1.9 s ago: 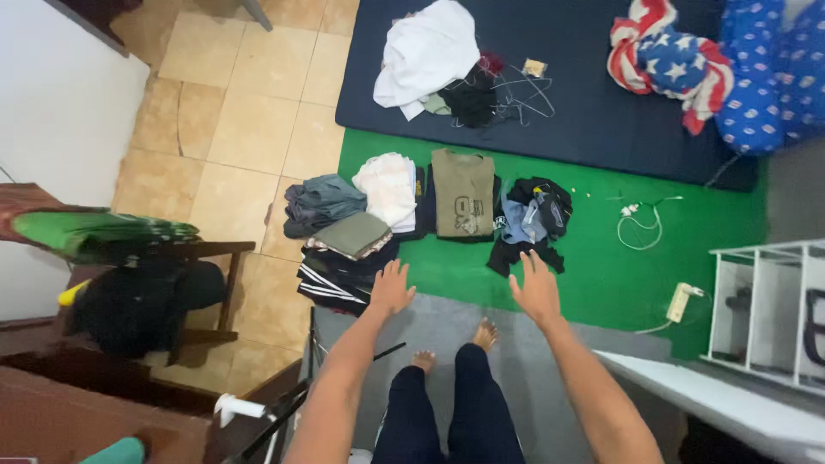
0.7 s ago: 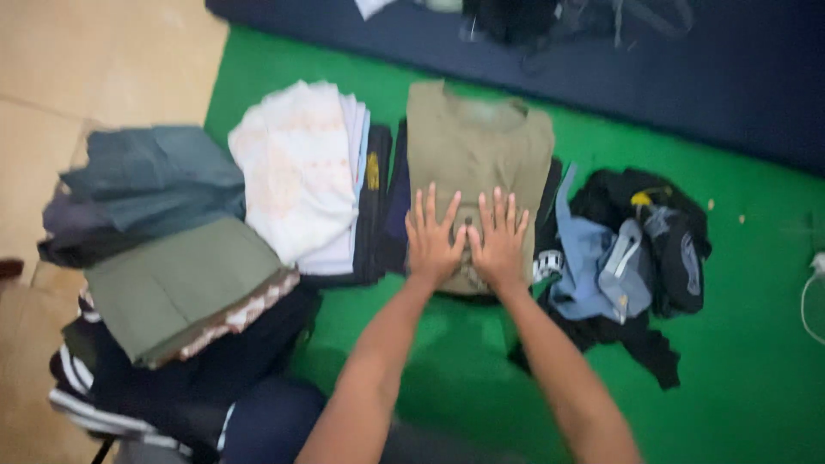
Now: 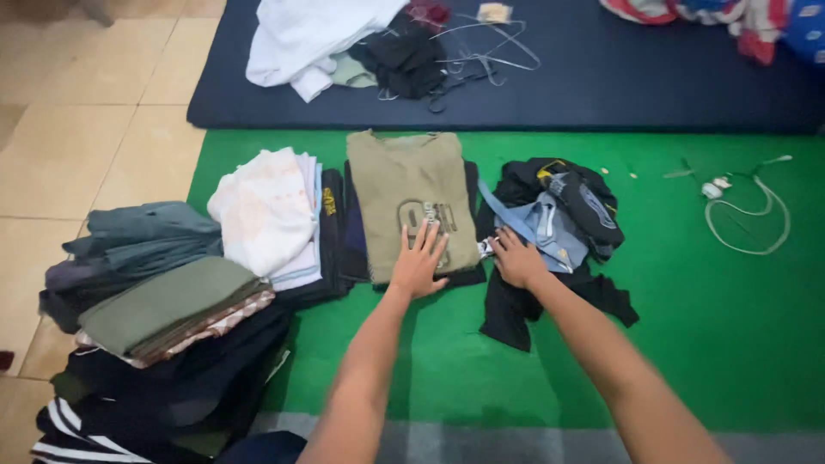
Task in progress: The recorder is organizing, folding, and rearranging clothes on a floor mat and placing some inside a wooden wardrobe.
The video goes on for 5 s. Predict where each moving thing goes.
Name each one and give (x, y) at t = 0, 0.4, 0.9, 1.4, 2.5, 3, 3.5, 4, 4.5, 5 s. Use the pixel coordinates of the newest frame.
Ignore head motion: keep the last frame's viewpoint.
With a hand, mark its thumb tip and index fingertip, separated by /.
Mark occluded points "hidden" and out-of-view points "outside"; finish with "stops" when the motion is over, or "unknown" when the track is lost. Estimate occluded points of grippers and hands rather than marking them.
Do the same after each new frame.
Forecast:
bundle of blue and black caps and small garments: (552, 217) (591, 223) (596, 225) (586, 250) (646, 374) (703, 374) stops
small black garment: (535, 304) (535, 304) (535, 304) (535, 304) (535, 304) (535, 304) (551, 326) (614, 340) (633, 320) (633, 320)
olive printed T-shirt: (412, 204) (412, 204) (412, 204) (412, 204) (412, 204) (412, 204) (412, 204) (412, 204) (412, 204) (423, 188)
left hand: (445, 283)/(445, 235) (530, 277)/(531, 240) (569, 212)/(518, 208) (574, 247)/(535, 235) (606, 377)/(601, 329) (522, 351)/(517, 307) (513, 333)/(534, 303) (590, 349)/(610, 322) (430, 279)/(434, 251) (446, 232)/(446, 225)
right hand: (492, 252)/(492, 228) (528, 275)/(534, 236) (650, 195)/(667, 192) (592, 244)/(595, 240) (633, 357)/(655, 353) (569, 316)/(574, 277) (559, 331)/(550, 306) (623, 341)/(623, 330) (509, 252)/(510, 232) (471, 212)/(482, 204)

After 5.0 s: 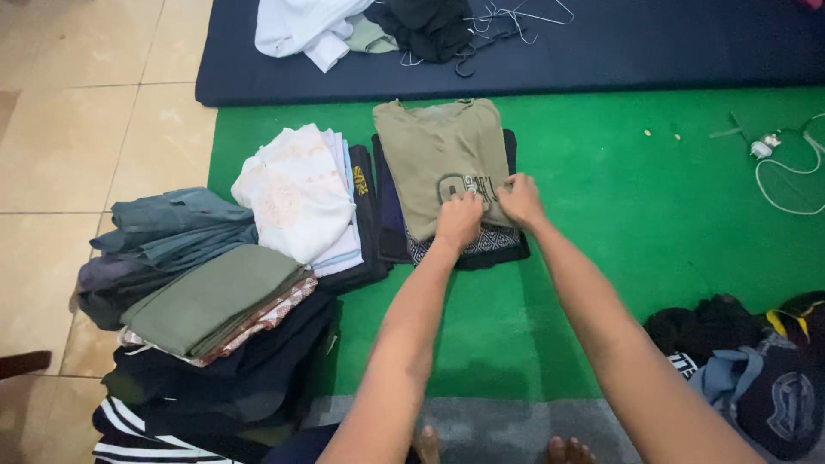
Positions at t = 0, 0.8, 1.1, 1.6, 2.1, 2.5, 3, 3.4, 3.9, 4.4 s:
olive printed T-shirt: (446, 165) (483, 157) (483, 148) (472, 145) (466, 154) (481, 154) (490, 158) (499, 145) (587, 187) (590, 201)
left hand: (475, 214)/(474, 206) (484, 191)/(484, 187) (441, 171)/(427, 175) (440, 157)/(425, 162) (439, 160)/(421, 158) (461, 174)/(457, 172) (456, 150)/(434, 149) (464, 134)/(454, 122) (538, 185)/(530, 171) (570, 234)/(551, 223)
right hand: (499, 188)/(511, 178) (522, 164)/(522, 173) (525, 142)/(526, 153) (525, 147)/(528, 146) (526, 147)/(538, 147) (537, 185)/(541, 192) (530, 125)/(540, 133) (532, 113)/(543, 109) (628, 151)/(639, 151) (627, 202)/(626, 223)

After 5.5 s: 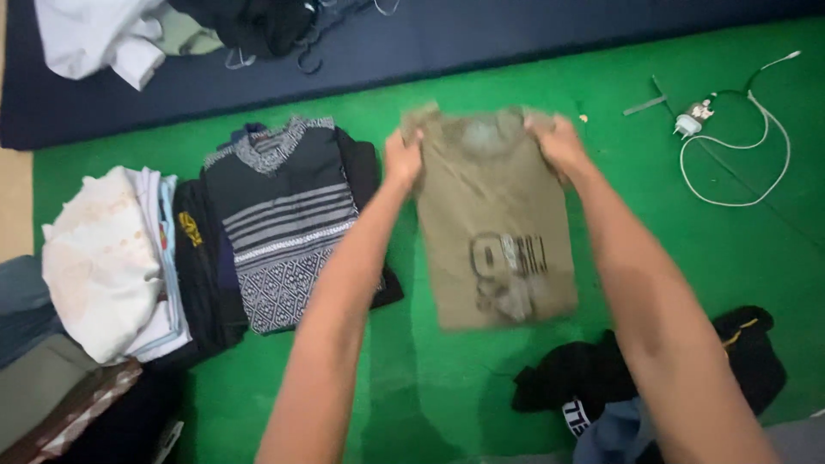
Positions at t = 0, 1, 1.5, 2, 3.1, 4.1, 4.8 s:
olive printed T-shirt: (492, 217) (440, 208) stops
black and white patterned shirt: (286, 222) (286, 222) (286, 222) (286, 222) (252, 207) (350, 233) (613, 202)
left hand: (420, 131)/(415, 130) (322, 267)/(300, 226) (246, 210)/(210, 180) (278, 191)/(239, 160) (214, 151)/(232, 153) (368, 204)/(359, 190) (575, 206)/(539, 182)
right hand: (526, 122)/(552, 116) (438, 243)/(476, 207) (258, 194)/(294, 158) (283, 175)/(311, 149) (326, 147)/(344, 153) (424, 173)/(429, 167) (677, 169)/(684, 167)

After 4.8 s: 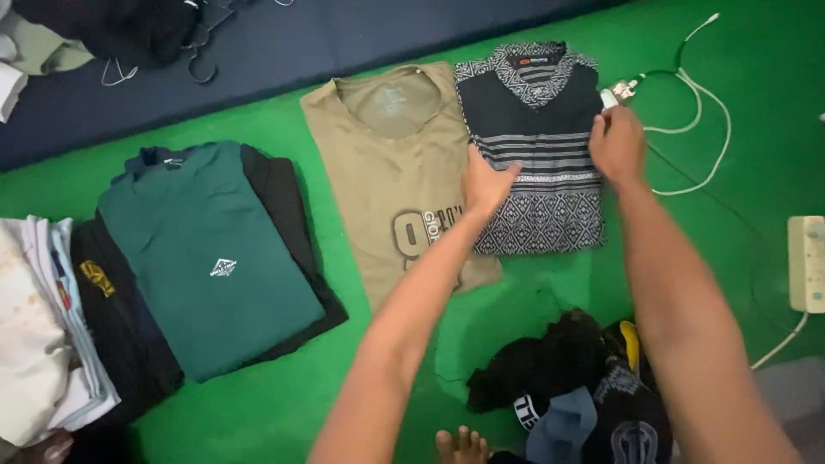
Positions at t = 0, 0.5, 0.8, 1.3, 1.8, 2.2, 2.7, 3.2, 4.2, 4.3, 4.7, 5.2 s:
black and white patterned shirt: (534, 150) (528, 140) (538, 143) (533, 121) stops
teal T-shirt with white logo: (209, 260) (209, 260) (209, 260) (209, 260) (209, 260) (209, 260) (209, 260) (209, 260) (209, 260) (209, 260) (203, 177) (200, 173)
left hand: (514, 162)/(481, 145) (522, 155)/(498, 137) (504, 168)/(484, 171) (523, 219)/(514, 181) (489, 204)/(475, 158) (497, 120)/(458, 66) (448, 60)/(397, 28) (494, 188)/(463, 145) (255, 216)/(220, 186) (253, 210)/(217, 182) (223, 189)/(191, 189) (217, 173)/(207, 174)
right hand: (599, 117)/(606, 114) (599, 102)/(613, 99) (595, 135)/(615, 144) (527, 197)/(545, 163) (496, 165)/(524, 127) (505, 50)/(546, 17) (496, 53)/(530, 18) (603, 104)/(631, 91) (255, 211)/(266, 170) (256, 205)/(266, 165) (294, 151)/(317, 137) (293, 139)/(304, 130)

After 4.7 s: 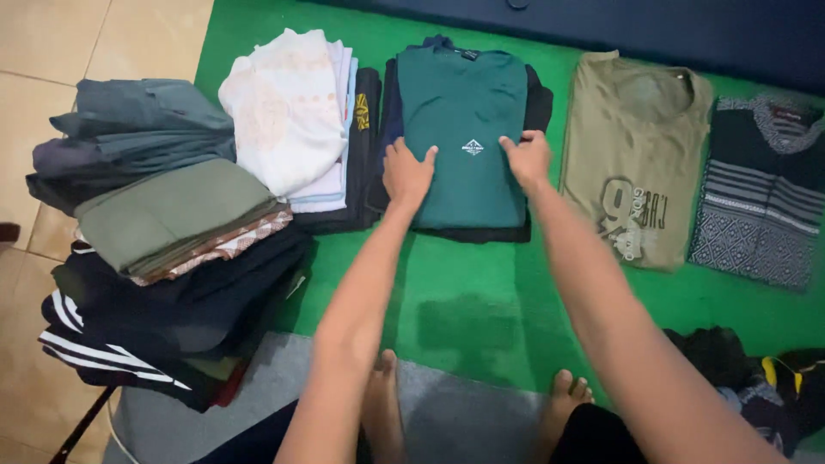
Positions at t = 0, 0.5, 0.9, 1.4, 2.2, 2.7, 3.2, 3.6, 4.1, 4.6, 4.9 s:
teal T-shirt with white logo: (464, 137) (469, 133) (477, 130) (593, 129) (667, 181) (686, 200) (666, 200) stops
left hand: (435, 150)/(400, 139) (430, 133)/(409, 129) (437, 120)/(426, 110) (542, 100)/(522, 71) (581, 205)/(565, 194) (589, 229)/(574, 202) (611, 251)/(606, 215) (609, 247)/(610, 207) (594, 221)/(575, 181) (570, 159)/(546, 125) (566, 148)/(550, 116)
right hand: (501, 140)/(523, 135) (512, 129)/(518, 125) (523, 115)/(526, 104) (650, 103)/(648, 91) (687, 206)/(699, 204) (679, 236)/(691, 234) (626, 265)/(643, 231) (628, 246)/(656, 218) (604, 226)/(627, 195) (598, 171)/(629, 141) (616, 159)/(642, 131)

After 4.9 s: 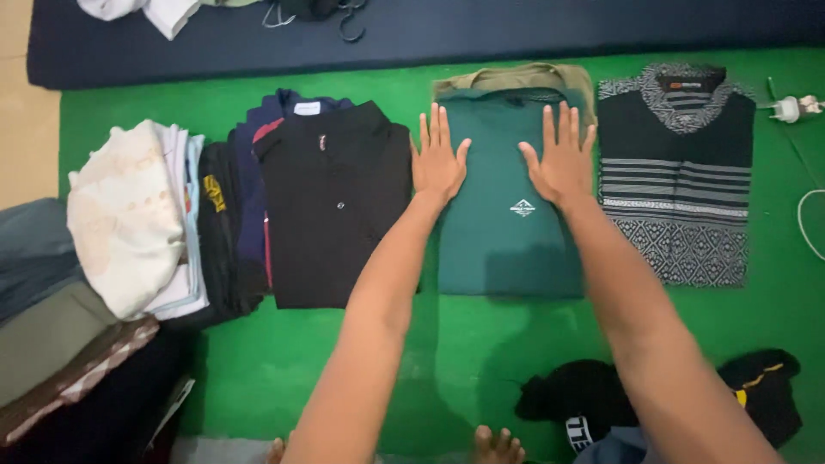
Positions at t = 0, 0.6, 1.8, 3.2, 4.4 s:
black polo shirt: (335, 204) (335, 204) (335, 204) (369, 140) (359, 169)
left hand: (466, 141)/(438, 107) (357, 197)/(328, 154) (349, 224)/(347, 173) (324, 175)/(337, 171) (310, 139)/(318, 139)
right hand: (520, 146)/(548, 106) (449, 166)/(478, 127) (385, 205)/(418, 160) (446, 183)/(458, 187) (446, 128)/(448, 136)

